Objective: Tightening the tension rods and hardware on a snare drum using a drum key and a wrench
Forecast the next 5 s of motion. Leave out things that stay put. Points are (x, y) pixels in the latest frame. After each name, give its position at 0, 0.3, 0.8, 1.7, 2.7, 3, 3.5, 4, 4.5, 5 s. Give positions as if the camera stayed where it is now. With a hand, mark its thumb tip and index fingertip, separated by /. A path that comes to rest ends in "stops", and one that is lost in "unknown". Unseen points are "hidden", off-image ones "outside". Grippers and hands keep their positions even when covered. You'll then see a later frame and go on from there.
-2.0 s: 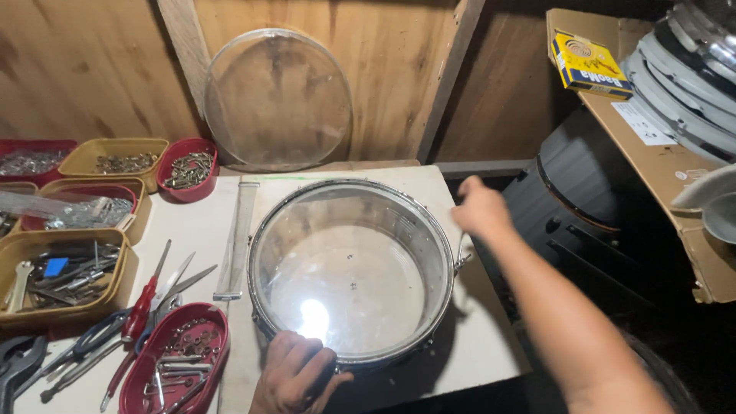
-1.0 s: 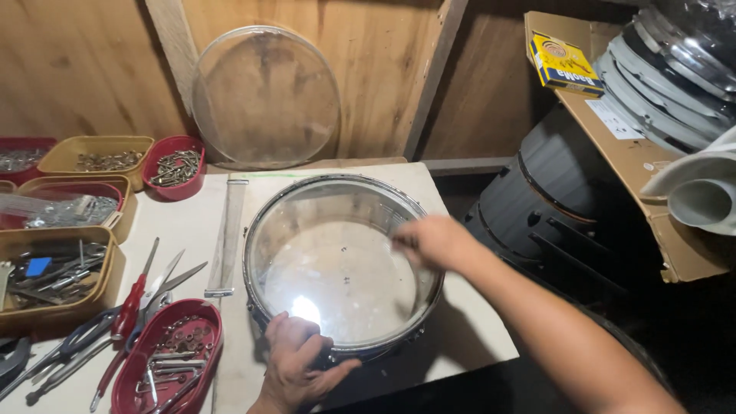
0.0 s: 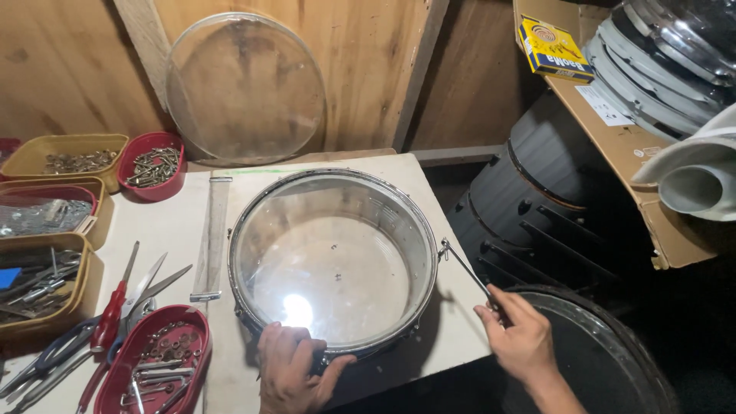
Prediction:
steel combination wrench: (473, 278) (471, 277) (466, 275) (479, 279) (466, 268) (473, 266) (479, 307) (454, 318) (462, 249) (472, 309)
metal T-shaped drum key: (444, 250) (446, 250) (442, 249) (455, 264) (442, 271) (448, 278) (454, 292) (455, 289) (454, 280) (454, 278)
left hand: (354, 358)/(321, 352) (353, 358)/(321, 351) (327, 344)/(263, 338) (248, 265)/(238, 235) (242, 256)/(236, 235) (244, 249)/(236, 238) (249, 242)/(233, 235) (249, 239)/(247, 229) stops
right hand: (480, 311)/(490, 286) (470, 304)/(479, 283) (435, 245)/(443, 248) (457, 261)/(456, 257) (448, 275)/(436, 264) (464, 285)/(462, 263) (522, 357)/(474, 308) (449, 371)/(438, 351) (463, 215)/(463, 206) (480, 360)/(472, 338)

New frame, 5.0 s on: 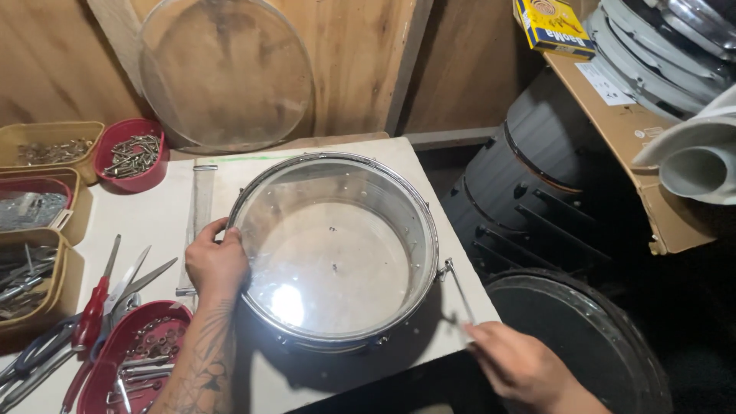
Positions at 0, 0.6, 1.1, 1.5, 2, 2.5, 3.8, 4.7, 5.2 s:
chrome snare drum with clear head: (332, 247) (333, 241) (333, 240) (330, 260) (324, 276) (324, 275) (326, 276) (329, 278) (326, 268)
steel combination wrench: (463, 300) (430, 222) (452, 259) (448, 208) (425, 238) (408, 262) (441, 280) (413, 285) (402, 233)
metal T-shaped drum key: (445, 268) (442, 255) (441, 249) (455, 243) (439, 261) (436, 269) hidden hidden hidden
left hand: (231, 232)/(227, 224) (232, 233)/(227, 223) (233, 228)/(230, 219) (236, 225)/(233, 214) (238, 218)/(237, 207) (237, 218)/(238, 206) (427, 311)/(425, 309) (249, 219)/(215, 216) (230, 215)/(222, 225)
right hand: (472, 352)/(463, 330) (402, 198)/(410, 185) (433, 254)/(441, 244) (455, 231)/(449, 232) (443, 253)/(434, 251) (433, 269)/(425, 260) (452, 260)/(421, 262) (399, 290)/(407, 283) (377, 227)/(376, 218)

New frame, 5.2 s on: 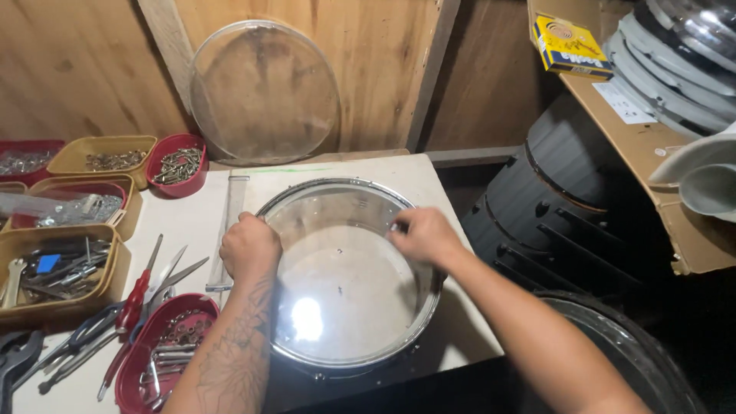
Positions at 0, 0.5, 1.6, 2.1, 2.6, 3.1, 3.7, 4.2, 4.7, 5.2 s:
chrome snare drum with clear head: (343, 274) (341, 278) (327, 289) (327, 289) (330, 288) (333, 289) (333, 290) (318, 291) (320, 283) (317, 277)
steel combination wrench: (415, 243) (469, 256) (444, 358) (403, 323) (436, 284) (452, 322) (457, 291) (417, 256) (410, 279) (414, 286)
metal T-shaped drum key: hidden (450, 279) (438, 321) (439, 321) (440, 322) hidden hidden (433, 277) stops
left hand: (258, 219)/(250, 228) (259, 214)/(250, 221) (270, 206)/(259, 209) (272, 206)/(261, 210) (274, 202)/(262, 212) (279, 205)/(269, 211) (278, 204)/(270, 210) (297, 192)/(283, 200) (306, 185)/(293, 194) (382, 295)/(386, 299)
right hand: (391, 236)/(391, 227) (480, 228)/(482, 224) outside/(431, 399) (362, 335)/(369, 326) (418, 251)/(423, 241) (432, 316)/(438, 316) (443, 293)/(447, 293) (439, 267)/(436, 268) (433, 275)/(431, 275) (435, 288)/(427, 273)

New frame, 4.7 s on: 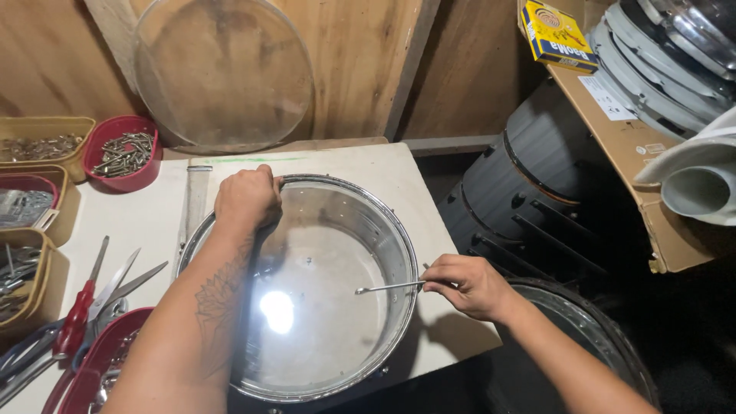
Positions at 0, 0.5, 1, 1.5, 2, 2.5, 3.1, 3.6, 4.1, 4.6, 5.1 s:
steel combination wrench: (397, 286) (400, 292) (409, 300) (396, 294) (393, 302) (388, 274) (435, 247) (455, 305) (395, 249) (464, 284) (385, 283)
left hand: (279, 181)/(263, 190) (367, 303)/(370, 306) (385, 322)/(386, 320) (393, 302)/(385, 299) (267, 182)/(261, 192) (264, 190)/(252, 203) (264, 192)/(255, 203) (257, 190)/(246, 201) (261, 190)/(252, 204) (257, 190)/(249, 202) (265, 192)/(255, 202)
right hand: (422, 281)/(419, 282) (423, 294)/(414, 279) (425, 313)/(416, 267) (400, 308)/(416, 270) (404, 312)/(402, 287) (386, 284)/(413, 283) (431, 229)/(443, 202) (469, 347)/(464, 327) (360, 241)/(362, 234) (490, 305)/(490, 286) (360, 287)/(363, 282)

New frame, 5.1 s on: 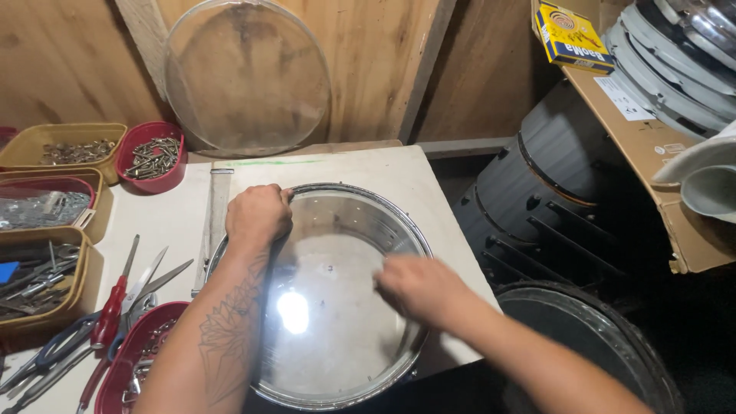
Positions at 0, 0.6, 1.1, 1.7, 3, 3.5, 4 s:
chrome snare drum with clear head: (321, 294) (322, 293) (322, 295) (331, 306) (325, 305) (326, 306) (331, 308)
steel combination wrench: (403, 279) (478, 270) (469, 288) (460, 236) (458, 257) (467, 257) (407, 266)
metal T-shaped drum key: (445, 274) (447, 276) (448, 280) (439, 237) (435, 249) (439, 247) hidden
left hand: (286, 192)/(277, 202) (283, 189)/(276, 201) (288, 189)/(280, 202) (320, 199)/(308, 209) (327, 196)/(315, 204) stops
right hand: (378, 284)/(382, 279) (500, 265)/(490, 255) (445, 294)/(455, 281) (443, 238)/(444, 230) (443, 253)/(427, 237) (487, 293)/(474, 257) (385, 278)/(397, 274)

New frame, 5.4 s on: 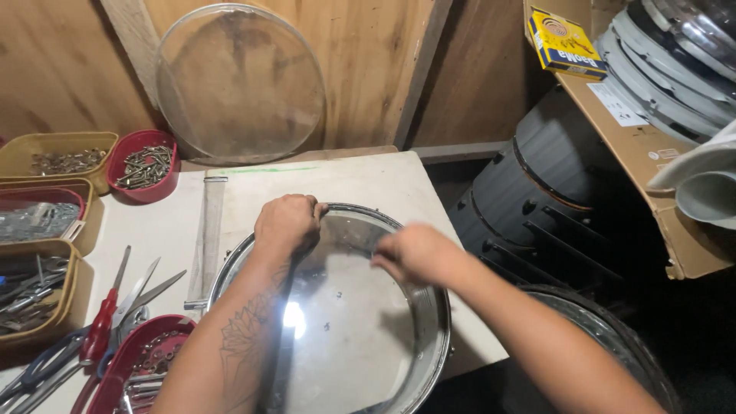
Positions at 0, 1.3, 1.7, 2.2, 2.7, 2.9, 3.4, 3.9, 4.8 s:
chrome snare drum with clear head: (329, 319) (327, 322) (336, 315) (360, 302) (357, 304) (366, 308) (357, 303) (344, 298) (346, 299)
steel combination wrench: (398, 256) (456, 267) (485, 263) (485, 252) (477, 260) (495, 266) (449, 270) (452, 291) (453, 295)
metal T-shaped drum key: hidden (438, 266) (465, 263) (465, 250) (463, 250) (465, 251) (471, 252) (468, 258) (463, 269)
left hand: (323, 208)/(311, 217) (332, 208)/(320, 215) (402, 224)/(391, 216) (397, 238)/(398, 217) (371, 364)/(354, 353) (402, 394)/(409, 393) (424, 408)/(388, 409) (400, 405)/(356, 413) (399, 408)/(351, 412)
right hand: (373, 262)/(381, 258) (443, 267)/(442, 258) (469, 261)/(467, 252) (470, 247)/(467, 240) (461, 260)/(467, 237) (506, 288)/(504, 264) (412, 288)/(419, 288) (453, 314)/(428, 301) (451, 320)/(440, 316)

